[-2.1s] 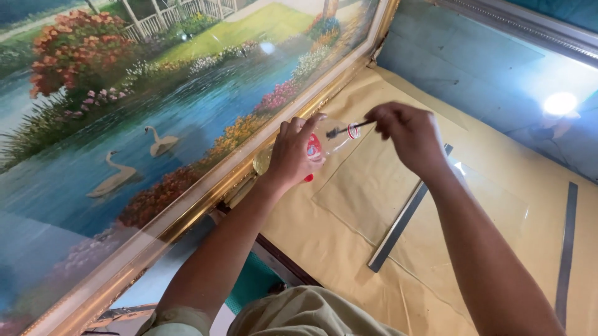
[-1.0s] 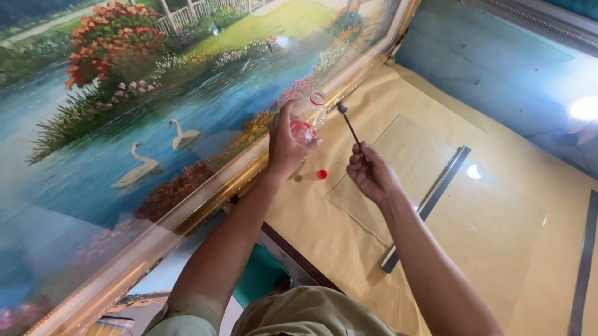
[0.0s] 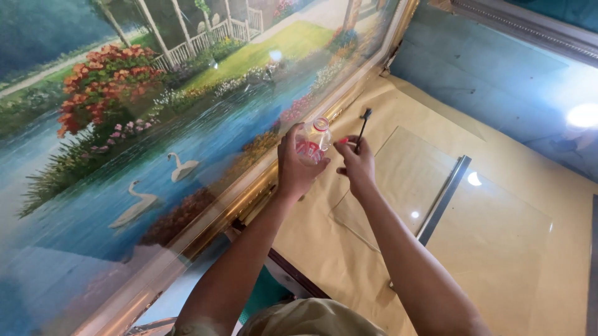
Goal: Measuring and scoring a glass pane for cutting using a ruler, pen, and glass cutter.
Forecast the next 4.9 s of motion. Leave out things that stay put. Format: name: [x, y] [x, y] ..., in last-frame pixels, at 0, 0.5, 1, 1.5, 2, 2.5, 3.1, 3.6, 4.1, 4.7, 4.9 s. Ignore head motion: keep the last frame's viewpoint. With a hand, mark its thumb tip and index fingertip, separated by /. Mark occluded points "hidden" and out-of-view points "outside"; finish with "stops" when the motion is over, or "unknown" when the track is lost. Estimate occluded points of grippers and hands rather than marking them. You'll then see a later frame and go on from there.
clear plastic bottle with red label: [311, 147] [312, 146] [315, 143] [318, 146] [324, 133] [316, 142] [304, 139] stops
red bottle cap: [344, 141] [320, 121] [319, 118] [325, 123] [329, 107] [325, 104] [321, 108] stops
thin dark swab stick: [362, 132] [342, 110] [329, 98] [332, 93] [359, 86] [460, 192] [428, 256] [422, 276] [417, 278] [411, 279] [412, 278]
black straightedge with silver edge: [435, 215] [435, 215] [435, 215] [435, 215] [435, 215] [435, 215] [435, 215] [465, 210] [462, 208] stops
left hand: [328, 163]/[302, 125] [326, 161]/[301, 124] [329, 162]/[304, 123] [330, 164]/[305, 125] [339, 149]/[313, 113] [330, 162]/[294, 132] [420, 208]/[428, 198] [444, 211]/[452, 191] [441, 211]/[449, 191] [437, 212]/[443, 191] [436, 211]/[442, 192]
right hand: [337, 144]/[344, 141] [321, 129]/[326, 119] [316, 129]/[324, 116] [304, 123]/[328, 102] [317, 109]/[343, 101] [443, 189]/[437, 189] [420, 257]/[430, 253] [407, 269]/[428, 265] [401, 275]/[417, 265] stops

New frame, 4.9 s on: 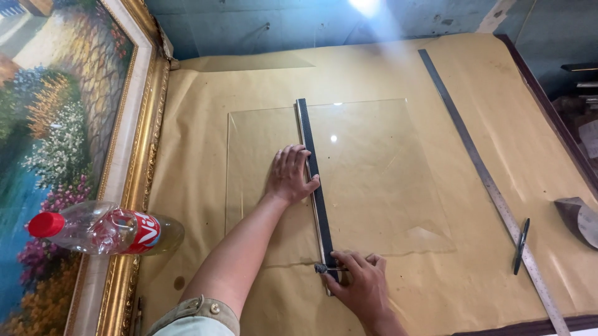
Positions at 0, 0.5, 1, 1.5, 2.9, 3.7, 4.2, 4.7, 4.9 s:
thin dark swab stick: [337, 269] [339, 265] [346, 260] [337, 251] hidden [342, 266] stops
black straightedge with silver edge: [316, 192] [319, 188] [317, 181] [324, 162] [321, 129] [323, 160] [326, 178] [326, 182] [326, 183]
left hand: [316, 178]/[308, 155] [319, 173]/[312, 151] [318, 170]/[310, 148] [327, 164]/[316, 137] [327, 150]/[319, 129] [327, 158]/[319, 132] [324, 181]/[319, 133] stops
right hand: [323, 273]/[332, 254] [321, 272]/[333, 251] [333, 263]/[339, 249] [327, 256]/[336, 235] [350, 239]/[339, 227] [326, 271]/[339, 248] [325, 274]/[339, 254] stops

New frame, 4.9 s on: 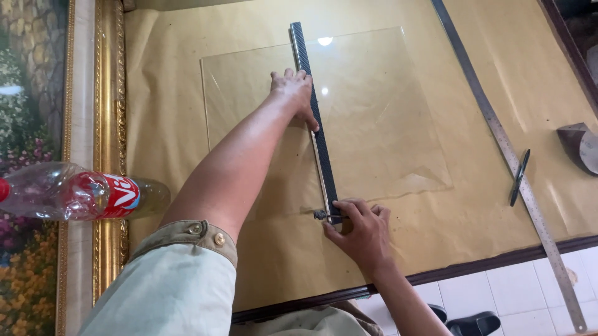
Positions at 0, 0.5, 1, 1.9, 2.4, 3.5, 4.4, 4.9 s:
left hand: [319, 131]/[307, 80] [317, 134]/[305, 75] [317, 134]/[306, 76] [318, 135]/[306, 76] [317, 135]/[305, 76] [318, 142]/[307, 79] stops

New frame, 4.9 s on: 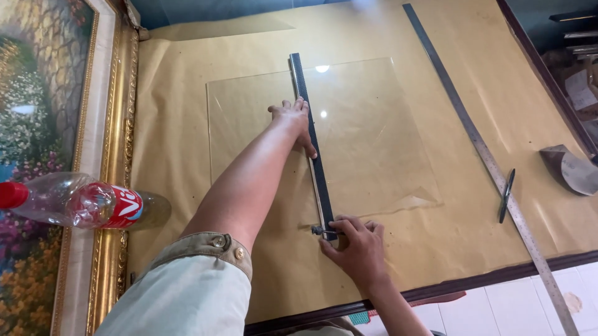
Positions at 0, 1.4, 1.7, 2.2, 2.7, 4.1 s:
thin dark swab stick: [335, 232] [335, 234] [335, 235] [336, 235] [336, 236] [350, 209]
right hand: [321, 241]/[333, 227] [322, 243]/[333, 229] [322, 243]/[334, 229] [324, 243]/[335, 229] [322, 244]/[335, 229] [355, 221]/[349, 209]

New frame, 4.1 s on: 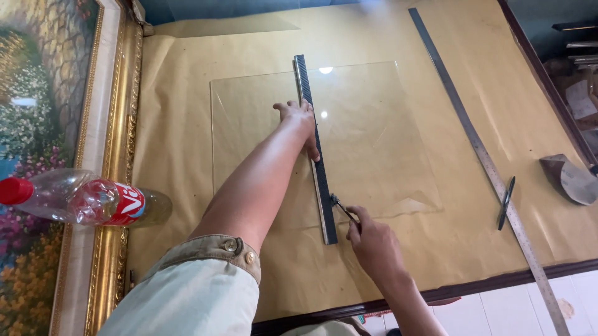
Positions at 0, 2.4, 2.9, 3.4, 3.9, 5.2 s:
thin dark swab stick: [349, 214] hidden hidden hidden [455, 192] [455, 192]
black straightedge with silver edge: [315, 149] [333, 146] [318, 110] [304, 75] [326, 153] [322, 151]
small glass cutter: [132, 278] [132, 278] outside [99, 290] [343, 223] [364, 184]
left hand: [321, 163]/[310, 108] [311, 108]/[313, 106] [240, 119]/[240, 113] [282, 110]/[281, 102] [308, 138]/[324, 115] [328, 164]/[316, 109]
right hand: [352, 225]/[347, 213] [219, 248]/[208, 241] [138, 313]/[132, 309] [161, 275]/[159, 268] [359, 224]/[353, 220] [359, 195]/[356, 182]

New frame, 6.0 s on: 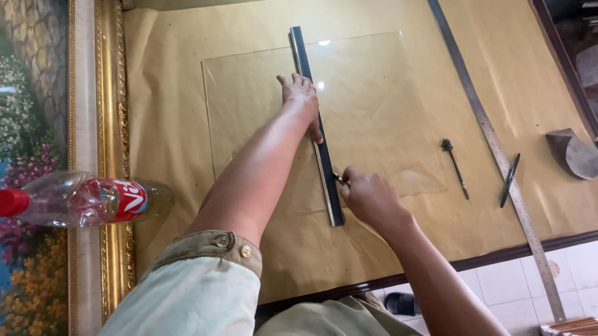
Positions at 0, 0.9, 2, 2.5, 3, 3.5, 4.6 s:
small glass cutter: [342, 182] [336, 174] [332, 160] [345, 196] [313, 69] [305, 44] [306, 45]
right hand: [345, 185]/[344, 183] [342, 175]/[340, 173] [336, 157]/[335, 158] [352, 197]/[351, 197] [314, 70]/[316, 70] [320, 37]/[315, 43] [318, 36]/[314, 40]

